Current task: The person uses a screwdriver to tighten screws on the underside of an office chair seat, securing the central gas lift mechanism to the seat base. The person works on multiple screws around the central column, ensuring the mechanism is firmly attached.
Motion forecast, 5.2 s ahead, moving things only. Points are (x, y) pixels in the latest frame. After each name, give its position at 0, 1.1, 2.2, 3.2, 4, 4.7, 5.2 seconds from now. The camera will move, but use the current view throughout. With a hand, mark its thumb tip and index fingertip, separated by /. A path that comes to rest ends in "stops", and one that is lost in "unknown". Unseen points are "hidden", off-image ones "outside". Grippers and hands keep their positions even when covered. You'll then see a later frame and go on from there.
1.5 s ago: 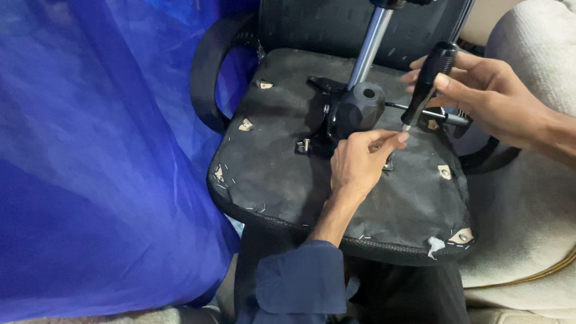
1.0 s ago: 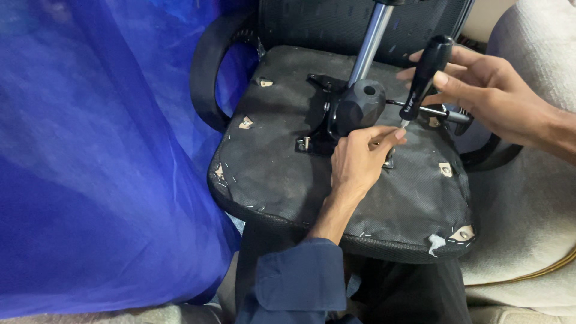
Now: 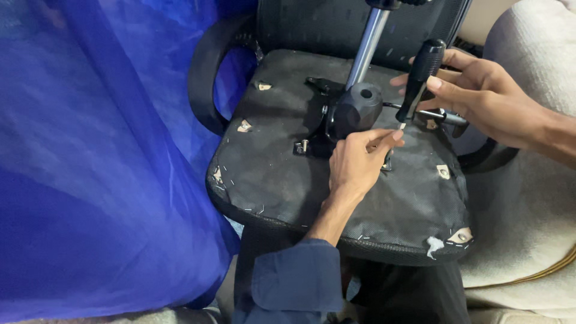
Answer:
right hand: (431, 84)/(409, 67) (432, 88)/(414, 67) (432, 88)/(413, 69) (431, 88)/(416, 63) (432, 87)/(421, 53) (432, 80)/(421, 55) (435, 76)/(423, 61)

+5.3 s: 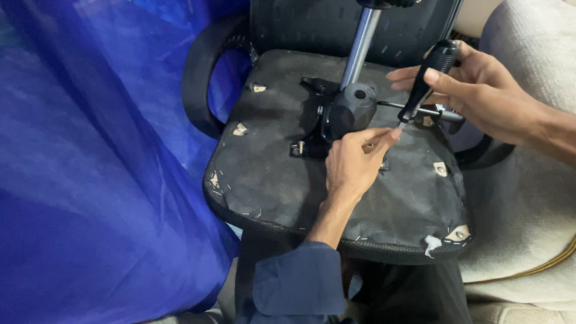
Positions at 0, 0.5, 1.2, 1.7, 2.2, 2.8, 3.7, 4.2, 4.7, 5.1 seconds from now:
black-handled screwdriver: (418, 95) (415, 98) (422, 100) (425, 101) (430, 104) (427, 101) (416, 97) stops
right hand: (430, 77)/(414, 57) (431, 75)/(410, 70) (424, 96)/(416, 69) (426, 96)/(429, 71) (431, 94)/(425, 76) (428, 94)/(421, 73) (431, 88)/(411, 79) (428, 87)/(415, 77) (430, 88)/(411, 79) (448, 86)/(412, 88)

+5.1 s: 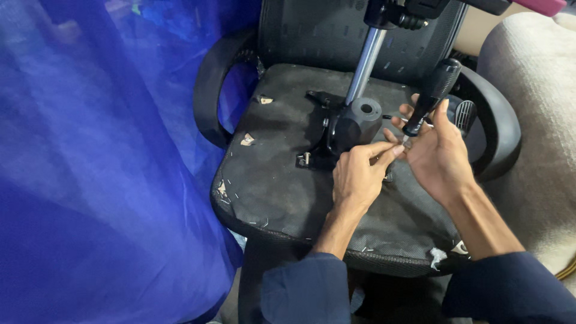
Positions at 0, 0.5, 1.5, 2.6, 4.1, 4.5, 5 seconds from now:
right hand: (450, 102)/(414, 102) (437, 106)/(420, 98) (450, 99)/(422, 95) (471, 93)/(420, 96) (454, 99)/(435, 95) (449, 99)/(436, 84) (447, 101)/(437, 83)

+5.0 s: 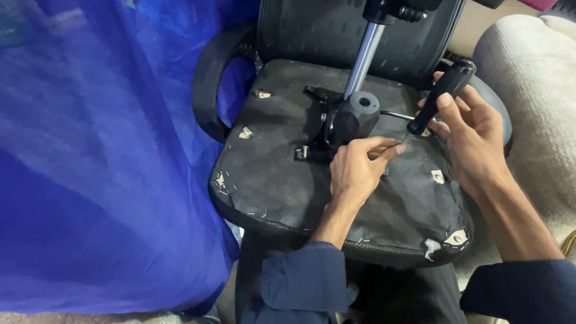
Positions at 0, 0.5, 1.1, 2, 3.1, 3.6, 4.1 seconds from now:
right hand: (444, 95)/(435, 78) (448, 95)/(431, 85) (455, 88)/(437, 85) (438, 100)/(424, 86) (442, 98)/(420, 91) (456, 99)/(429, 92) (454, 101)/(428, 96)

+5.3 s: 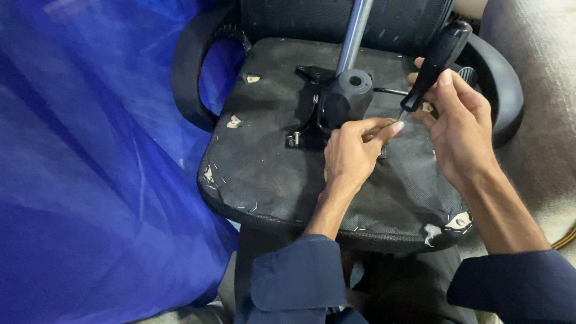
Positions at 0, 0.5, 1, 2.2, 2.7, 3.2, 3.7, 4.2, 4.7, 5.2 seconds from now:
black-handled screwdriver: (421, 86) (419, 85) (424, 84) (424, 85) (416, 82) (425, 87) (421, 84) (431, 84) (452, 78) (417, 108)
left hand: (403, 126)/(394, 124) (403, 125)/(397, 119) (404, 126)/(396, 122) (403, 130)/(393, 124) (398, 127)/(388, 119) (402, 130)/(393, 121) (395, 131)/(391, 122) (388, 154)/(381, 144) (388, 150)/(379, 134) (371, 125)/(374, 137)
right hand: (444, 76)/(420, 65) (440, 79)/(412, 76) (437, 82)/(421, 87) (425, 79)/(413, 71) (409, 83)/(403, 68) (411, 84)/(408, 71) (427, 78)/(421, 57) (440, 75)/(438, 53) (462, 68)/(473, 47) (410, 113)/(438, 95)

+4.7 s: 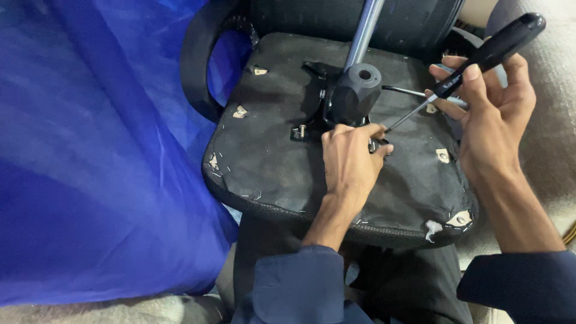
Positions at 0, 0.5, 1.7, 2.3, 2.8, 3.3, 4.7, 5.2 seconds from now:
black-handled screwdriver: (461, 77) (425, 107) (418, 131) (409, 135) (414, 134) (421, 121) (419, 125) (415, 129)
left hand: (392, 148)/(384, 132) (378, 121)/(379, 134) (392, 119)/(403, 126) (385, 113)/(396, 129) (397, 141)/(406, 117) (405, 132)/(414, 103) (405, 131)/(401, 110) (404, 136)/(402, 109)
right hand: (472, 68)/(483, 48) (418, 110)/(447, 93) (422, 136)/(413, 123) (403, 147)/(427, 115) (411, 151)/(429, 120) (428, 139)/(450, 103) (413, 135)/(438, 95) (410, 143)/(429, 108)

